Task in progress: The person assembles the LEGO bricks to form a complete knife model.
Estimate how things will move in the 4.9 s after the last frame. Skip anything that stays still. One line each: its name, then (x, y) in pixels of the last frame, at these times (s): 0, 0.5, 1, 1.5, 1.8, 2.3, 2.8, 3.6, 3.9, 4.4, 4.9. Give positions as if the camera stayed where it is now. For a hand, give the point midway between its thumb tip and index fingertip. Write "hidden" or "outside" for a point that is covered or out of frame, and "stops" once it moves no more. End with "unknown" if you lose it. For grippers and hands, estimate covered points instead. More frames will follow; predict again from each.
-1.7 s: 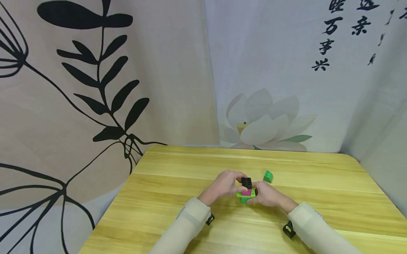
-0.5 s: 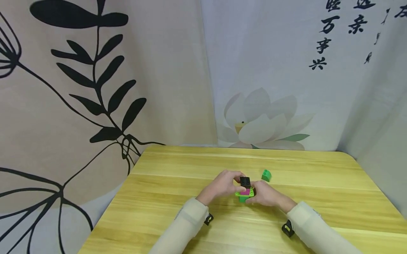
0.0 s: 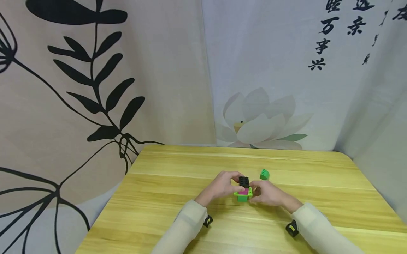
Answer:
green curved LEGO brick: (265, 174) (264, 176) (264, 174) (265, 173) (264, 174) (264, 175) (261, 176) (255, 171) (250, 174) (247, 176) (245, 178)
right hand: (245, 195) (257, 178) (259, 171) (258, 172) (258, 173) (258, 174) (256, 174) (250, 170) (245, 173) (241, 175) (239, 178)

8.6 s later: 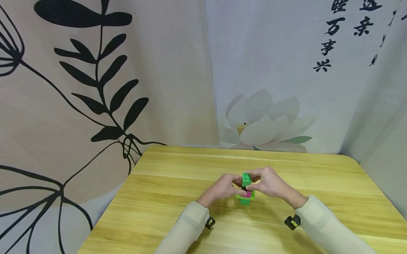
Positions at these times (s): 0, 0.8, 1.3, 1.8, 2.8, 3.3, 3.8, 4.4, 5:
stack of green, lime, pink and black LEGO bricks: (246, 194) (246, 194) (246, 194) (246, 194) (246, 194) (246, 195) (246, 193) (245, 186) (244, 184)
green curved LEGO brick: (247, 180) (246, 180) (247, 180) (247, 181) (247, 180) (247, 181) (246, 177) (245, 167) (245, 165)

